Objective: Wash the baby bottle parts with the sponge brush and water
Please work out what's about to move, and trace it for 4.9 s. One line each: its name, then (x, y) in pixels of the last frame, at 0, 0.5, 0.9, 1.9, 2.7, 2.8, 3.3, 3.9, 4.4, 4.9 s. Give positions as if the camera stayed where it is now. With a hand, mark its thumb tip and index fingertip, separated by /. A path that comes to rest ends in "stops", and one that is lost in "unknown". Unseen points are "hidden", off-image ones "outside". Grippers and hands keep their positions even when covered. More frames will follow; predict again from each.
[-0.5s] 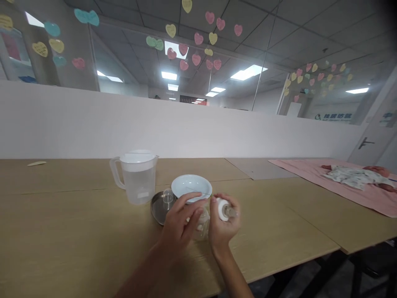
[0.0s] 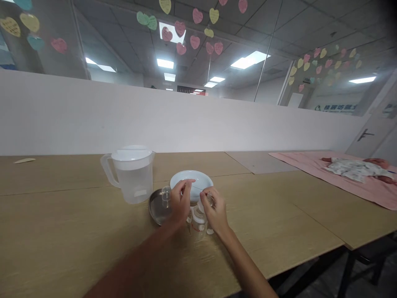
bottle nipple with white collar: (203, 204) (196, 207) (194, 209) (196, 205) stops
baby bottle with white handles: (199, 221) (192, 217) (191, 220) (192, 217) (192, 217) (192, 218) (192, 219) (191, 219) (193, 217) (190, 220)
left hand: (191, 183)/(196, 183) (198, 223)/(190, 198) (197, 223)/(191, 201) (197, 214)/(192, 204) (199, 216)/(192, 196) (200, 218)/(194, 198) (201, 221)/(194, 200) (195, 216)/(192, 200) (187, 212)/(179, 194) (168, 200)/(171, 192)
right hand: (203, 194)/(202, 200) (195, 198)/(193, 203) (197, 207)/(193, 204) (202, 205)/(201, 194) (201, 209)/(197, 199) (198, 209)/(197, 199) (199, 210)/(195, 205) (194, 207)/(200, 204) (193, 207)/(199, 202) (193, 208)/(197, 202)

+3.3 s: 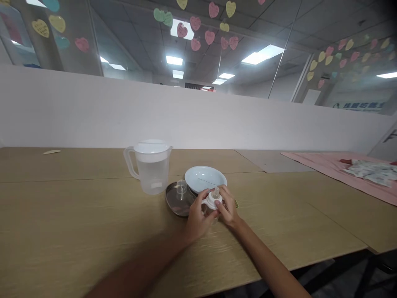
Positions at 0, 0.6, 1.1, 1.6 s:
left hand: (218, 211)/(210, 192) (211, 207)/(209, 191) (204, 202)/(197, 185) (182, 192)/(185, 184)

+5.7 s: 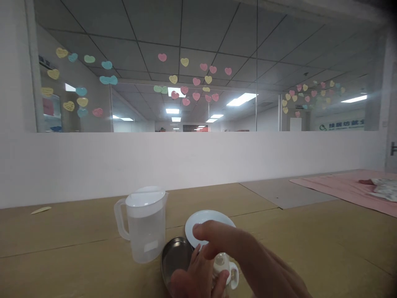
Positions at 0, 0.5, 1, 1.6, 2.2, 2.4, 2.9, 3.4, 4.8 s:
bottle nipple with white collar: hidden (223, 260) (219, 263) (220, 266) (222, 267) (221, 267) (219, 262) (223, 263) (206, 250)
baby bottle with white handles: hidden (227, 280) (222, 284) (221, 280) (221, 284) (220, 284) (218, 282) (224, 285) (208, 271)
clear bottle cap: hidden (223, 253) (218, 253) (216, 252) (216, 253) (218, 251) (223, 239) (218, 228) (212, 233)

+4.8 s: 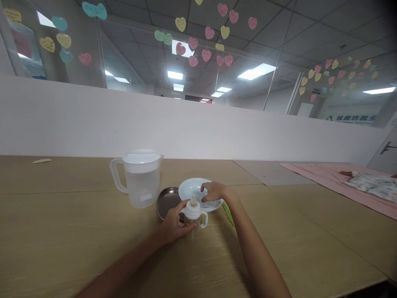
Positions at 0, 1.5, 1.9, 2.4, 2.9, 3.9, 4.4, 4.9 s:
bottle nipple with white collar: (193, 206) (199, 214) stops
baby bottle with white handles: (192, 220) (197, 228) stops
clear plastic pitcher with lid: (141, 177) (141, 177) (141, 176) (142, 178) (140, 182) (134, 189) stops
left hand: (196, 224)/(194, 203) (162, 186)/(151, 177) (153, 181)/(123, 172) (151, 184)/(119, 158) (144, 180)/(120, 158) (134, 180)/(126, 164) unknown
right hand: (204, 203)/(201, 192) (200, 208)/(189, 208) (200, 209)/(189, 208) (199, 210)/(188, 207) (198, 209)/(189, 206) (197, 210)/(190, 210) (200, 212)/(194, 208) (201, 211)/(191, 203)

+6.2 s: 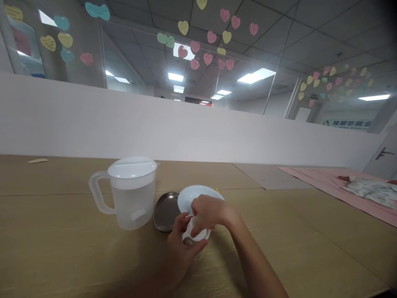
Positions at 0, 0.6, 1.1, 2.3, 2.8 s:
bottle nipple with white collar: (197, 228) (200, 225) (200, 219) (216, 173) (212, 171)
left hand: (204, 239)/(191, 216) (205, 238)/(195, 218) (206, 239)/(197, 219) (213, 183)/(216, 185) (204, 181)/(208, 182)
right hand: (194, 242)/(198, 227) (197, 221)/(204, 217) (207, 211)/(200, 212) (222, 162)/(219, 160) (220, 162)/(218, 161)

